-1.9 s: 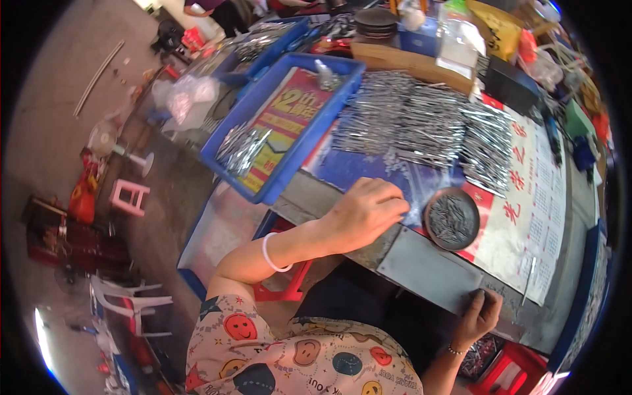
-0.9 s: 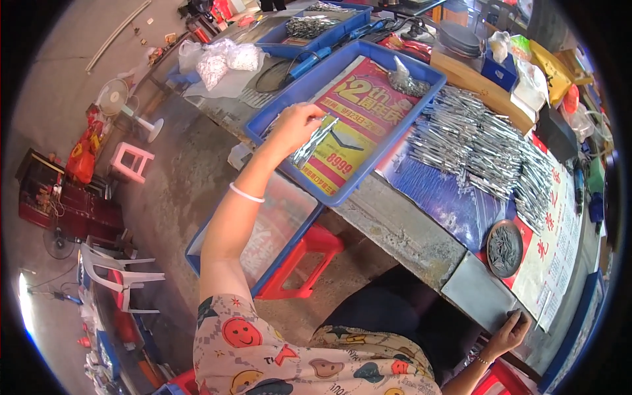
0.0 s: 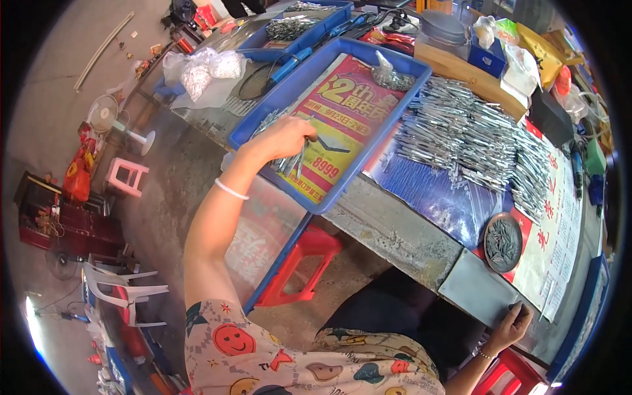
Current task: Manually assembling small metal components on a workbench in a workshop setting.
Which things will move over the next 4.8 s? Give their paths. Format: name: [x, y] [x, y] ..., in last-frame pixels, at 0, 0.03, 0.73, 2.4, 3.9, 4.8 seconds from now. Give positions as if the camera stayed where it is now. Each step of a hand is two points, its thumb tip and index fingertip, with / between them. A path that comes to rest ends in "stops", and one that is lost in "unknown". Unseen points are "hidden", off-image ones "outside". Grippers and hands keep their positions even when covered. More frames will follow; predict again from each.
left hand: [302, 134]/[311, 135] [300, 133]/[309, 133] [301, 165]/[289, 137] unknown

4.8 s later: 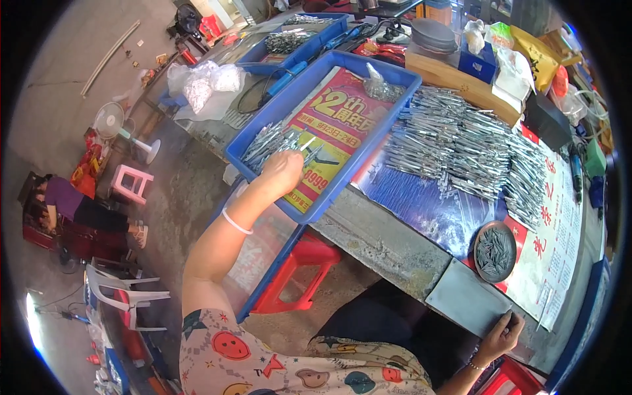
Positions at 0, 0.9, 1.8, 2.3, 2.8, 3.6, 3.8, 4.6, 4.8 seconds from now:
bunch of silver metal rods: [299, 151] [302, 122] [432, 224] [418, 220] stops
left hand: [297, 171]/[292, 165] [293, 142]/[287, 130] [408, 217]/[416, 211] [401, 226]/[416, 210] [299, 137]/[302, 129] [300, 136]/[308, 126] [294, 149]/[300, 133] [297, 159]/[296, 142] [298, 160]/[294, 137]

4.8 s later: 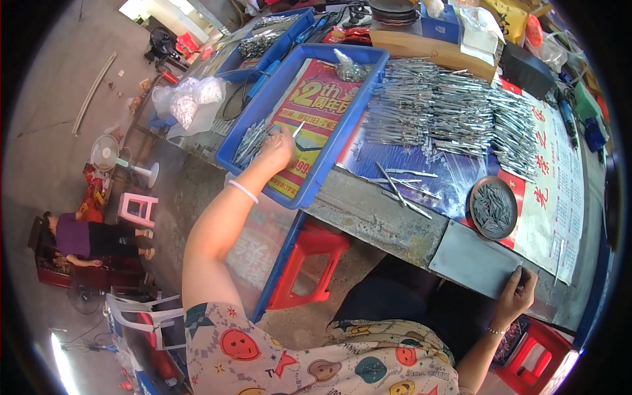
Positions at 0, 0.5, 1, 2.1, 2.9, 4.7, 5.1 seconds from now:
bunch of silver metal rods: [292, 136] [291, 135] [277, 110] [416, 177] [415, 183] hidden hidden
silver metal compass piece: hidden hidden hidden hidden hidden [406, 272] [416, 313]
left hand: [287, 154]/[281, 133] [288, 151]/[274, 125] [267, 122]/[265, 107] [400, 177]/[415, 169] [396, 181]/[399, 160] [406, 278]/[416, 269] [413, 318]/[423, 314]
right hand: [521, 269]/[522, 270] [519, 269]/[520, 270] [518, 270]/[520, 271] [517, 272]/[518, 275] [518, 270]/[519, 272] [507, 233]/[513, 223] [497, 217]/[500, 204]

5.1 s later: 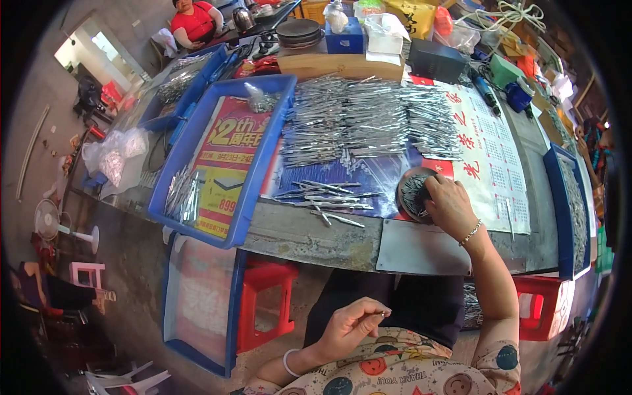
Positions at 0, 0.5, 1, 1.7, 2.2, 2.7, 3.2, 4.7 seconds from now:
silver metal compass piece: [379, 314] [385, 315] [387, 304] [393, 294] [394, 296] [393, 303] [410, 315] [388, 296]
small dark pointed tip: hidden hidden [428, 194] [411, 287] [411, 290] [408, 298] hidden hidden
left hand: [378, 319]/[387, 312] [387, 320]/[400, 307] [387, 313]/[397, 295] [392, 302]/[397, 290] [391, 304]/[397, 293] [389, 306]/[395, 297] [401, 320]/[410, 310] [387, 300]/[388, 295]
right hand: [431, 202]/[431, 189] [432, 195]/[434, 192] [437, 201]/[436, 193] [422, 288]/[418, 276] [421, 292]/[418, 278] [416, 302]/[416, 290] [402, 317]/[402, 306] [412, 289]/[414, 287]

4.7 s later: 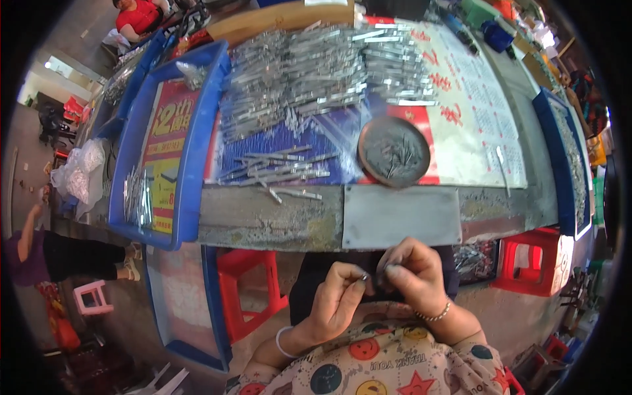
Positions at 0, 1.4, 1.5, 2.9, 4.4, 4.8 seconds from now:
silver metal compass piece: [361, 279] [369, 286] [368, 286] [368, 280] [232, 166] hidden
left hand: [361, 285]/[362, 277] [370, 291]/[365, 285] [369, 291]/[365, 284] [365, 287]/[358, 283] [232, 173]/[230, 161] [242, 168]/[242, 157]
right hand: [388, 271]/[392, 267] [381, 277]/[387, 280] [381, 278]/[386, 281] [376, 271]/[381, 273] [356, 280]/[360, 276] [351, 290]/[355, 282]

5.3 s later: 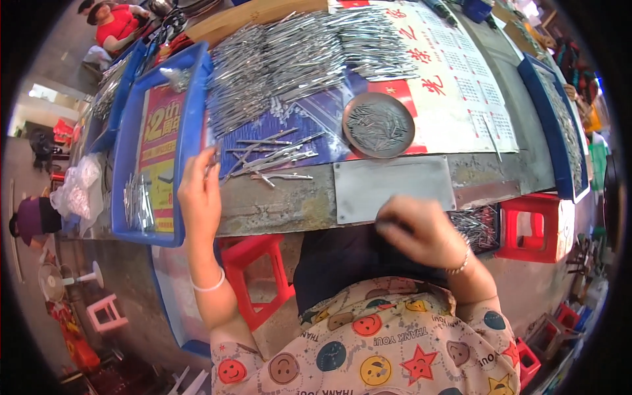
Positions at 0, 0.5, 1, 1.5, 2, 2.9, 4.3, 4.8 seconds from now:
silver metal compass piece: [213, 160] [328, 273] [361, 282] [369, 278] [370, 261] [378, 268] [375, 264] [371, 262]
left hand: [213, 167]/[213, 150] [343, 273]/[344, 252] [372, 287]/[376, 263] [380, 283]/[383, 262] [370, 268]/[375, 252] [375, 277]/[379, 266] [364, 278]/[365, 265] [360, 278]/[361, 262]
right hand: [385, 230]/[385, 221] [386, 122]/[380, 111] [390, 124]/[386, 118] [401, 142]/[399, 132] [389, 257]/[376, 243] [394, 243]/[398, 245] [385, 252]/[391, 252] [380, 251]/[386, 254]

